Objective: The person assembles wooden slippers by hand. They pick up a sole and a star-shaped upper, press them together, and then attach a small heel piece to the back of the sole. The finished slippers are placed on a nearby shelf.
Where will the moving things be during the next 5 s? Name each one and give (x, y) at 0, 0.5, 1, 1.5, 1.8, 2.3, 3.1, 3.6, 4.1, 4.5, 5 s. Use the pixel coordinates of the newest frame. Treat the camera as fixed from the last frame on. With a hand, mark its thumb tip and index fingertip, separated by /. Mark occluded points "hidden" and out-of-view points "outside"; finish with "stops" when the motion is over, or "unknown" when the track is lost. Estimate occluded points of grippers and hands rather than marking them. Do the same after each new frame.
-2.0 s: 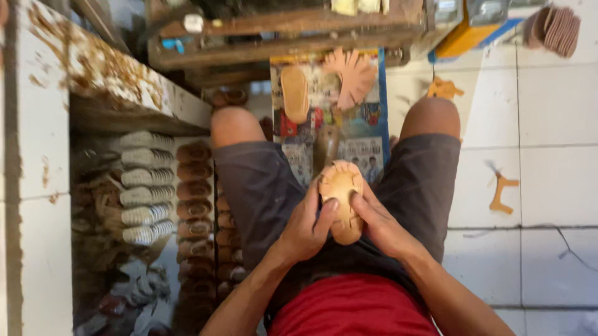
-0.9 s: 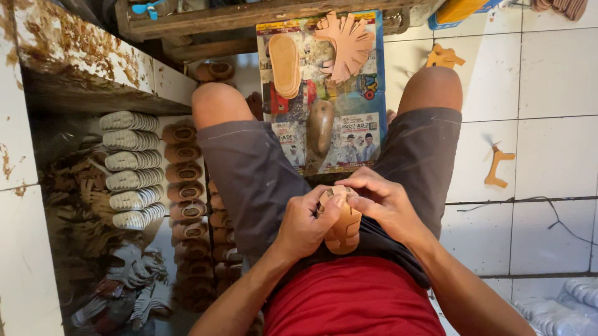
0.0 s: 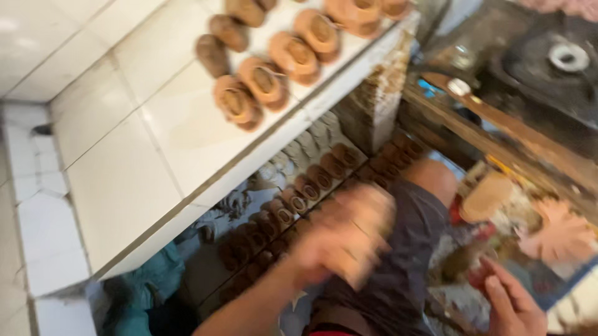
tan sandal on a last: (360, 235) (207, 127) (391, 166) (391, 166) (391, 166) (391, 166) hidden hidden hidden hidden hidden
wooden shoe last: (464, 261) (464, 261) (464, 261) (476, 273) (491, 279) (506, 276) (511, 302) (470, 226) (493, 249) (537, 247) (551, 241)
tan oval sole: (486, 198) (486, 198) (486, 198) (491, 205) (486, 189) (487, 244) (514, 257) hidden hidden hidden hidden
star-shaped tan upper: (559, 233) (559, 233) (559, 233) (559, 233) (559, 233) (559, 233) (559, 233) (559, 233) (567, 235) (573, 244) outside
left hand: (355, 221)/(383, 214) (187, 107)/(191, 104) (520, 187)/(516, 154) (535, 205)/(520, 179) (524, 192)/(524, 182) (537, 329)/(512, 255) outside/(543, 270) (509, 240)/(481, 198) (538, 261)/(505, 213) outside/(576, 212) outside/(589, 206)
right hand: (492, 271)/(487, 252) (463, 268)/(463, 258) (457, 273)/(486, 246) (465, 278)/(497, 251) (505, 280)/(498, 275) (517, 324)/(568, 315) outside (559, 248)/(597, 247) (551, 210)/(588, 217) (579, 224)/(581, 222) outside

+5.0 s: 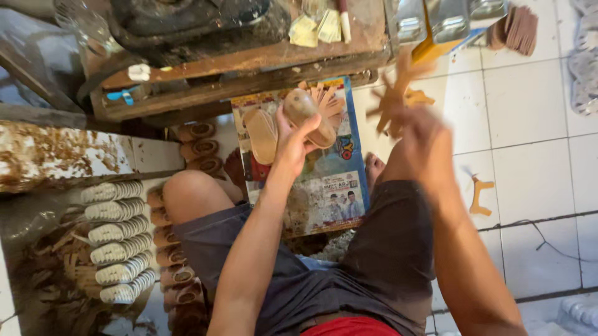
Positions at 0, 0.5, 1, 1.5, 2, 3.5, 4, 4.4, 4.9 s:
wooden shoe last: (308, 117) (321, 192) (297, 199) (335, 286) outside outside outside outside outside
star-shaped tan upper: (396, 93) (375, 167) (353, 184) (316, 266) (323, 310) (335, 325) (334, 326) (334, 327) outside
left hand: (324, 104)/(288, 82) (348, 256)/(292, 163) (311, 229)/(266, 170) (347, 306)/(315, 227) outside/(319, 283) outside/(325, 319) outside/(325, 317) outside/(325, 316) outside/(315, 322)
right hand: (402, 115)/(389, 98) (342, 220)/(358, 200) (345, 229)/(357, 198) (330, 268)/(343, 246) (339, 310)/(333, 289) outside/(339, 318) outside/(337, 322) outside/(336, 317) outside/(330, 301)

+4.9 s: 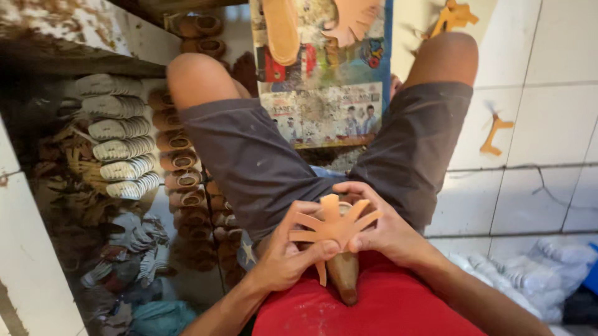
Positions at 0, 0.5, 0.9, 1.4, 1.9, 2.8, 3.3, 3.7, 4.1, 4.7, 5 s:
wooden shoe last: (343, 269) (339, 272) (345, 268) (346, 266) (346, 270) (344, 268) (330, 279) (327, 278) (324, 279) (317, 286) (338, 278)
star-shaped tan upper: (335, 230) (336, 234) (340, 224) (343, 221) (344, 228) (343, 227) (315, 247) (309, 246) (303, 246) (295, 260) (327, 242)
left hand: (331, 247)/(324, 214) (330, 248)/(322, 218) (341, 242)/(335, 209) (343, 242)/(339, 207) (345, 250)/(339, 213) (340, 244)/(336, 212) (313, 261)/(301, 224) (305, 260)/(293, 226) (297, 263)/(287, 226) (291, 277)/(282, 233) (324, 264)/(322, 235)
right hand: (355, 248)/(341, 197) (365, 250)/(352, 203) (351, 240)/(344, 224) (353, 237)/(348, 222) (354, 243)/(345, 223) (352, 242)/(340, 218) (347, 248)/(344, 240) (351, 240)/(344, 243) (340, 243)/(333, 243) (328, 253)/(328, 250) (353, 251)/(325, 186)

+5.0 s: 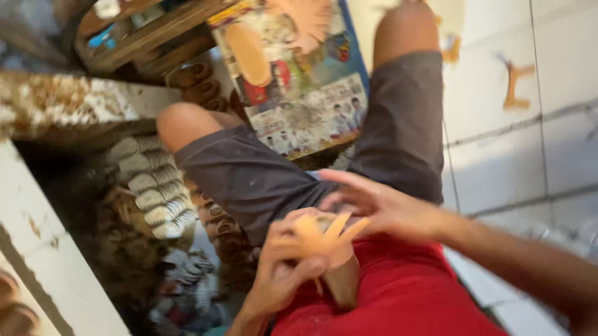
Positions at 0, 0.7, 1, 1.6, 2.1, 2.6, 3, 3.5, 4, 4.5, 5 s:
wooden shoe last: (340, 275) (369, 266) (376, 259) (340, 242) (370, 261) (351, 260) (346, 270) (351, 277) (349, 280) (350, 285) (355, 296)
star-shaped tan upper: (324, 242) (373, 227) (380, 221) (331, 205) (374, 226) (346, 224) (345, 234) (353, 241) (353, 248) (353, 254) (361, 271)
left hand: (324, 264)/(315, 236) (360, 240)/(348, 226) (339, 223)/(348, 225) (308, 210)/(320, 201) (342, 225)/(349, 218) (323, 240)/(316, 171) (340, 233)/(336, 211) (346, 245)/(339, 219) (346, 255)/(338, 224) (348, 260)/(341, 230) (364, 292)/(349, 260)
right hand: (349, 245)/(316, 188) (387, 236)/(368, 209) (397, 223)/(380, 194) (342, 215)/(338, 198) (393, 233)/(372, 207) (362, 237)/(355, 169) (352, 216)/(343, 194) (342, 208)/(357, 213) (347, 211)/(357, 221) (370, 231)/(354, 220) (379, 274)/(369, 251)

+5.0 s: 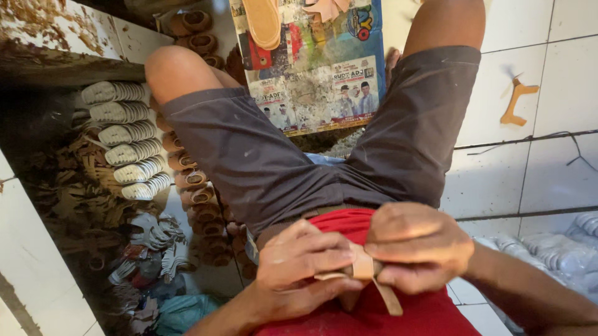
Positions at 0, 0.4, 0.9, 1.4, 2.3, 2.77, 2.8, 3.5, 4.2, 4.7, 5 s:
wooden shoe last: (350, 291) (343, 285) (337, 271) (331, 271) (336, 266) (344, 282) (345, 288) (354, 264) (351, 269) (348, 278) (359, 275)
star-shaped tan upper: (361, 266) (360, 287) (337, 240) (323, 244) (332, 236) (350, 257) (354, 262) (350, 233) (346, 239) (347, 251) (353, 251)
left hand: (359, 288)/(351, 253) (349, 309)/(342, 271) (327, 247)/(325, 214) (305, 251)/(304, 219) (324, 238)/(325, 208) (336, 275)/(339, 237) (338, 281)/(342, 243) (322, 218)/(330, 222) (326, 230)/(335, 217) (336, 229)/(344, 222) (344, 242)/(377, 231)
right hand: (378, 271)/(374, 247) (377, 294)/(366, 268) (397, 227)/(352, 195) (341, 216)/(338, 218) (361, 205)/(361, 203) (366, 235)/(325, 206) (374, 242)/(319, 198) (377, 230)/(371, 158) (373, 240)/(362, 166) (372, 257)/(366, 160) (377, 257)/(363, 158)

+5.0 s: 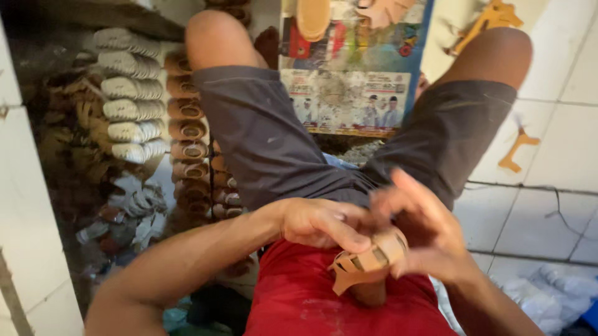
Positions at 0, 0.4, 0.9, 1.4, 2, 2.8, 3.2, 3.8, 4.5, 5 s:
wooden shoe last: (370, 285) hidden hidden hidden hidden hidden hidden hidden (333, 100) (331, 115)
tan oval sole: hidden (367, 184) (383, 152) (397, 136) (367, 190) (368, 196) (372, 203) (374, 214) hidden hidden
star-shaped tan upper: (368, 260) (372, 143) (394, 114) (396, 90) (369, 153) (371, 160) (377, 172) (379, 184) (337, 79) (333, 97)
left hand: (362, 249)/(391, 246) (355, 134)/(378, 132) (378, 105)/(384, 84) (407, 138)/(409, 87) (364, 187)/(364, 155) (365, 194)/(368, 164) (366, 189)/(377, 175) (379, 185)/(372, 185) (342, 98)/(328, 66) (326, 115)/(311, 93)
right hand: (391, 271)/(398, 172) (375, 167)/(354, 160) (386, 155)/(365, 147) (410, 142)/(391, 132) (401, 174)/(367, 155) (388, 194)/(378, 163) (394, 185)/(379, 165) (386, 191)/(383, 177) (491, 99)/(489, 99) (484, 37)/(489, 9)

